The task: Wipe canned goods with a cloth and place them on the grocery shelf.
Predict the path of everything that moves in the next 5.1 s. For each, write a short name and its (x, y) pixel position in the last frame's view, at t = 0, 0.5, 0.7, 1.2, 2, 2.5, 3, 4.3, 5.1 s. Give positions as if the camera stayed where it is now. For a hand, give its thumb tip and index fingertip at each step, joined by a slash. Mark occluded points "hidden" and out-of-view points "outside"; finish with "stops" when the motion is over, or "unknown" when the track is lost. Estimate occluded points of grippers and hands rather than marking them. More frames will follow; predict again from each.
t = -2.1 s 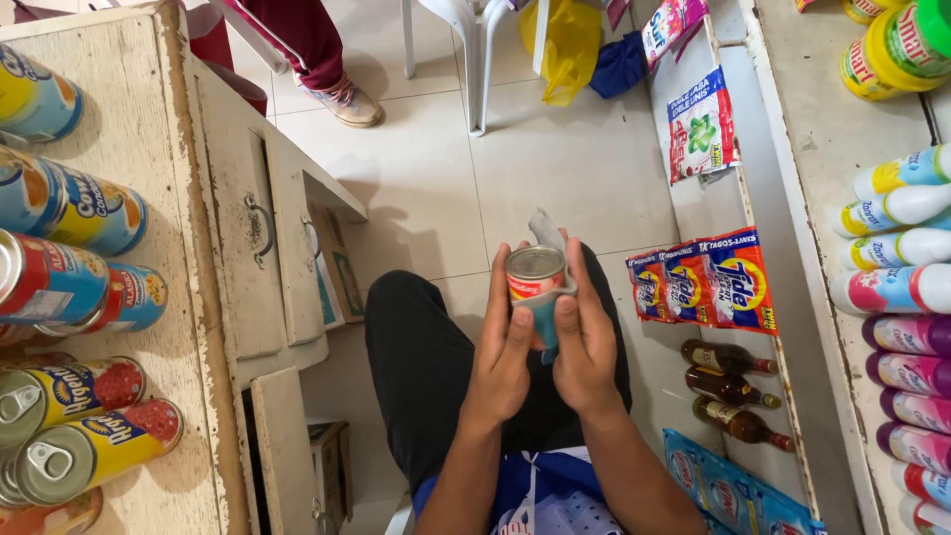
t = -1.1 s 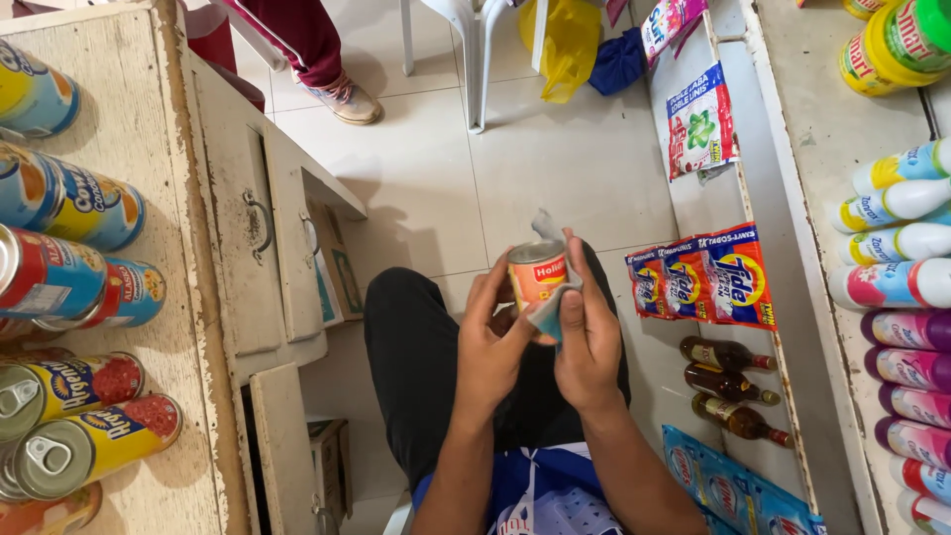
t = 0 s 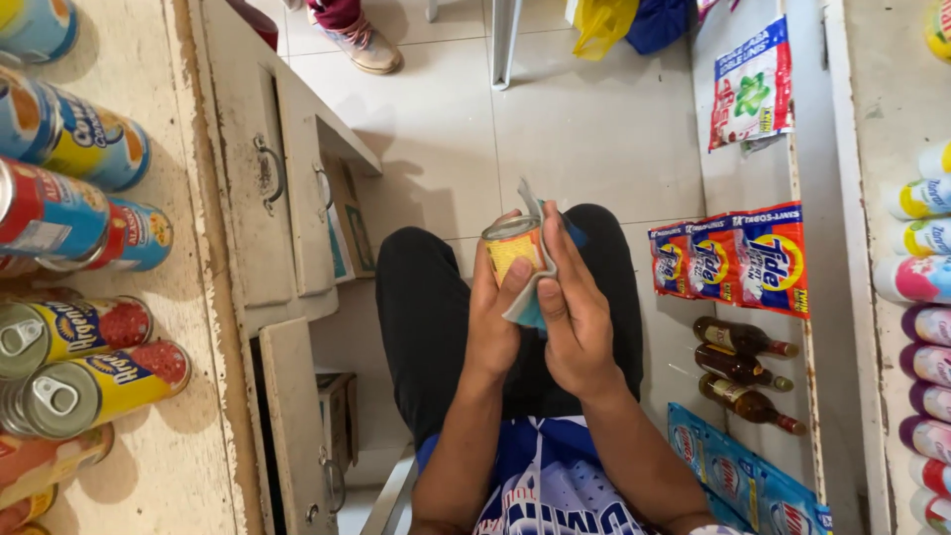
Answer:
orange Holiday beef loaf can: (517, 265) (540, 257) (538, 254) (556, 267) (555, 273) (554, 266) (537, 270) (532, 256) (531, 259)
grey and blue cloth: (538, 285) (566, 287) (564, 268) (574, 289) (583, 270) (577, 269) (563, 266) (550, 290) (555, 279)
left hand: (528, 267)/(517, 218) (525, 276)/(522, 208) (544, 274)/(515, 216) (533, 266)/(548, 232) (567, 294)/(534, 216) (562, 293)/(533, 216) (538, 285)/(508, 214) (544, 286)/(493, 212) (560, 287)/(517, 217)
right hand: (539, 279)/(544, 219) (570, 287)/(579, 225) (555, 278)/(572, 220) (594, 279)/(602, 220) (597, 264)/(593, 207) (589, 255)/(587, 202) (576, 255)/(565, 205) (561, 279)/(567, 224) (562, 279)/(564, 225)

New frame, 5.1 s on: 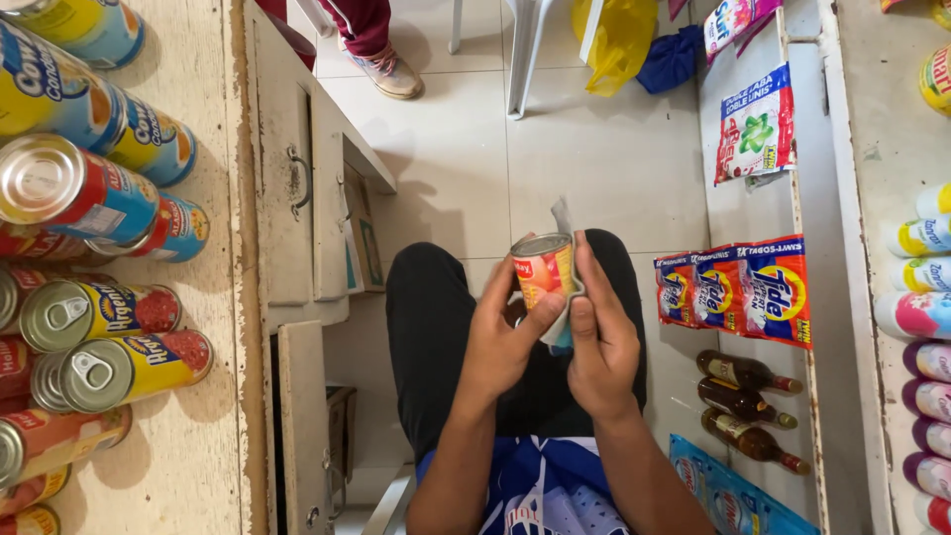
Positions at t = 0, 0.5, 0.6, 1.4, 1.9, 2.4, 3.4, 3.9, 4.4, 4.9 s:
orange Holiday beef loaf can: (545, 278) (557, 276) (551, 279) (569, 278) (569, 281) (566, 289) (573, 281) (571, 281) (572, 278) (562, 269)
grey and blue cloth: (568, 297) (576, 299) (575, 299) (575, 304) (589, 286) (592, 291) (589, 301) (599, 287) (586, 293) (586, 278)
left hand: (571, 306)/(532, 239) (568, 299)/(534, 234) (572, 303)/(545, 245) (559, 296)/(543, 235) (579, 303)/(554, 234) (586, 312)/(559, 250) (575, 302)/(534, 239) (591, 303)/(563, 239) (564, 293)/(551, 232) (571, 298)/(527, 228)
right hand: (574, 298)/(578, 247) (577, 289)/(591, 234) (576, 289)/(584, 236) (591, 285)/(603, 233) (592, 288)/(605, 239) (592, 294)/(599, 245) (577, 301)/(592, 251) (590, 291)/(618, 241) (596, 284)/(615, 231) (583, 299)/(607, 238)

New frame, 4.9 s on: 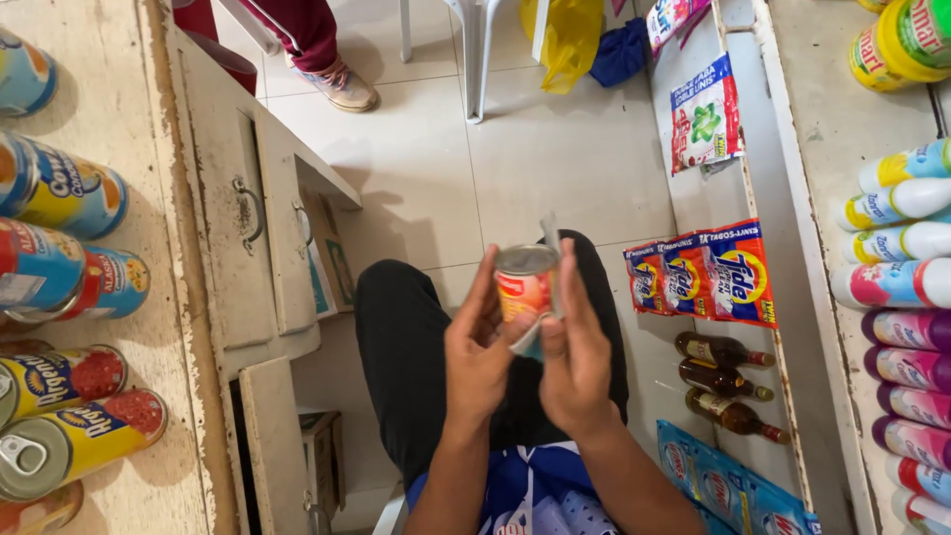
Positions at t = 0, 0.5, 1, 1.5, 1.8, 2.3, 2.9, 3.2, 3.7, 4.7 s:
orange Holiday beef loaf can: (526, 288) (534, 295) (532, 294) (510, 295) (546, 294) (531, 293) (510, 304) (519, 301) (515, 308) (561, 440)
grey and blue cloth: (550, 297) (550, 317) (543, 311) (532, 326) (562, 313) (551, 310) (534, 321) (539, 313) (534, 336) (577, 467)
left hand: (539, 316)/(488, 249) (536, 310)/(503, 253) (523, 306)/(506, 253) (531, 313)/(480, 244) (534, 317)/(510, 254) (542, 318)/(507, 253) (525, 318)/(513, 274) (523, 308)/(507, 258) (523, 313)/(507, 265) (552, 450)/(539, 382)
right hand: (548, 320)/(566, 255) (557, 312)/(573, 250) (550, 302)/(561, 245) (539, 328)/(543, 272) (584, 305)/(581, 245) (561, 307)/(562, 251) (555, 339)/(555, 269) (543, 311)/(548, 255) (535, 325)/(542, 273) (570, 468)/(591, 397)

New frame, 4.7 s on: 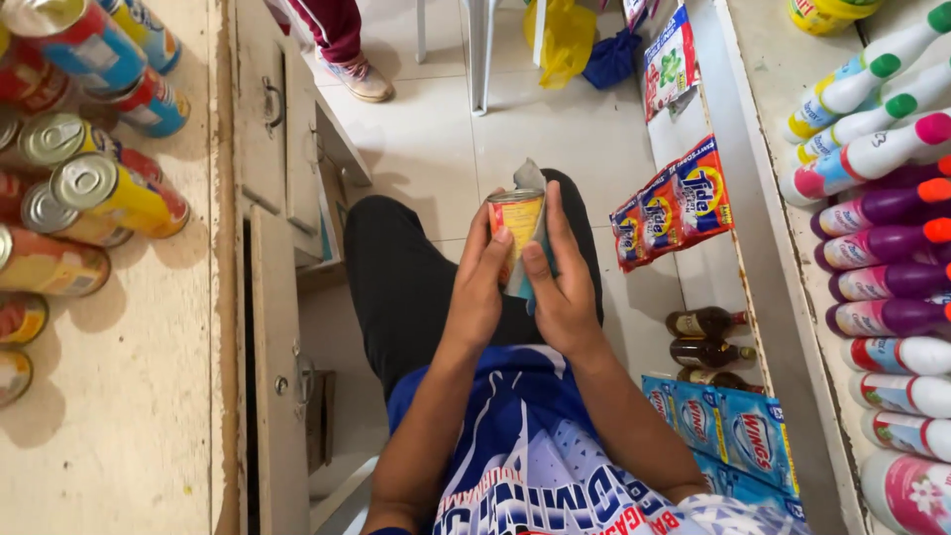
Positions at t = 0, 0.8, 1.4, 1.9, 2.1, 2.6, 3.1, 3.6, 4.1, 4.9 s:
orange Holiday beef loaf can: (519, 233) (517, 272) (519, 266) (531, 263) (525, 265) (523, 267) (542, 266) (533, 263) (511, 262) (522, 272)
grey and blue cloth: (532, 256) (537, 289) (542, 291) (556, 271) (549, 277) (548, 270) (565, 286) (553, 296) (533, 296) (538, 308)
left hand: (508, 236)/(502, 192) (500, 283)/(497, 235) (535, 287)/(512, 231) (537, 286)/(513, 225) (542, 282)/(514, 219) (545, 283)/(519, 228) (550, 289)/(526, 229) (517, 277)/(501, 221) (526, 280)/(501, 231) (529, 283)/(511, 232)
right hand: (524, 249)/(546, 188) (527, 299)/(542, 236) (543, 290)/(551, 227) (553, 282)/(564, 216) (552, 281)/(556, 218) (548, 286)/(555, 224) (567, 283)/(581, 219) (565, 274)/(570, 215) (535, 287)/(535, 229) (546, 279)/(549, 220)

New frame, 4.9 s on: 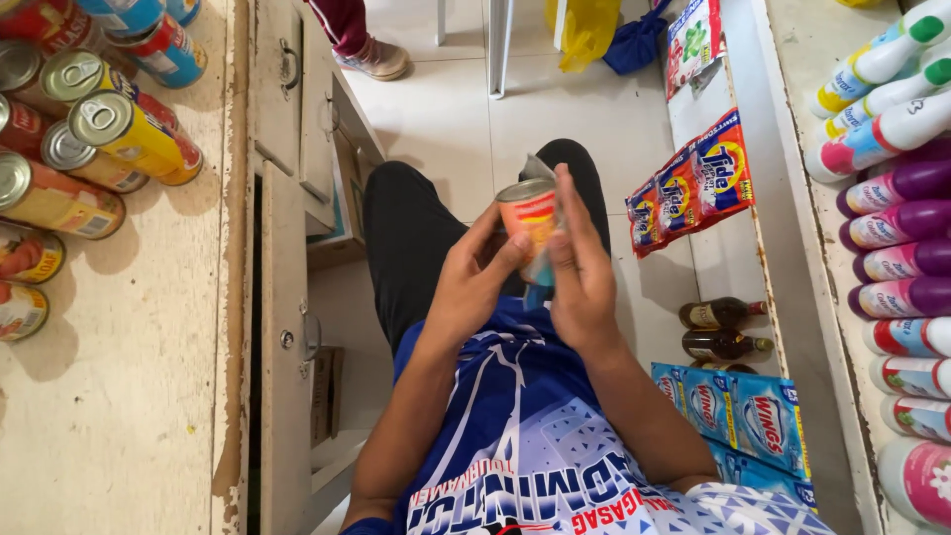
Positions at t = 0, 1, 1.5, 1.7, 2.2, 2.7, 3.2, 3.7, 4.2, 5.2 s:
grey and blue cloth: (545, 265) (560, 263) (556, 269) (557, 270) (552, 258) (537, 263) (552, 244) (562, 258) (561, 251) (543, 252)
left hand: (537, 242)/(522, 193) (539, 251)/(522, 193) (542, 257)/(518, 189) (544, 259)/(518, 187) (528, 249)/(514, 192) (531, 249)/(506, 193) (561, 269)/(519, 189) (548, 262)/(506, 183) (533, 253)/(510, 188) (536, 234)/(506, 183)
right hand: (554, 234)/(559, 176) (573, 230)/(568, 180) (569, 239)/(573, 187) (568, 241)/(578, 187) (567, 235)/(567, 181) (543, 243)/(549, 187) (556, 246)/(560, 189) (575, 232)/(581, 175) (577, 229)/(570, 177) (554, 244)/(548, 189)

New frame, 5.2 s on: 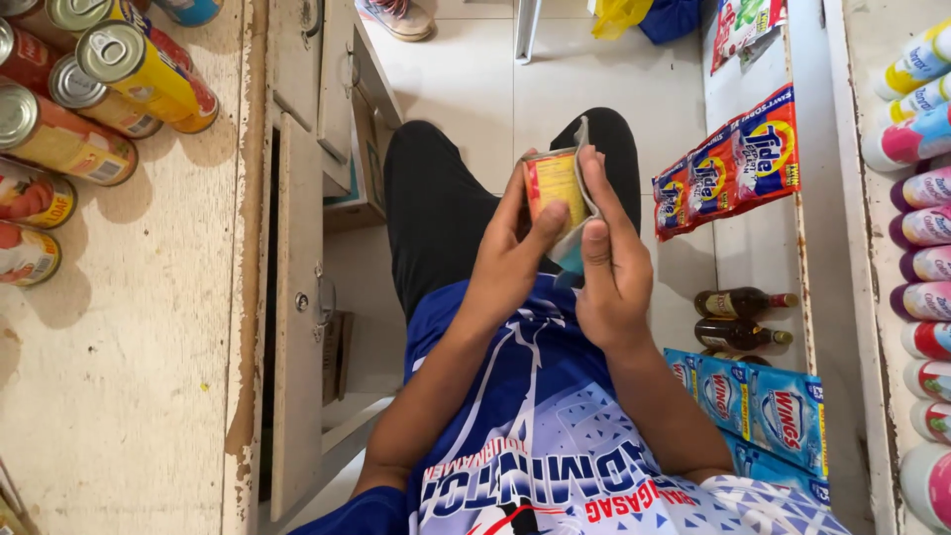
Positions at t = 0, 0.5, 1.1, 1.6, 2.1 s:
orange Holiday beef loaf can: (556, 198) (558, 192) (563, 193) (593, 163) (675, 37)
grey and blue cloth: (578, 230) (584, 230) (586, 226) (631, 182) (738, 70)
left hand: (570, 211)/(538, 153) (572, 218)/(530, 152) (573, 218)/(536, 154) (609, 187)/(591, 133) (690, 55)/(677, 10)
right hand: (592, 222)/(589, 162) (605, 222)/(602, 159) (601, 212)/(605, 153) (657, 159)/(650, 117) (796, 45)/(790, 10)

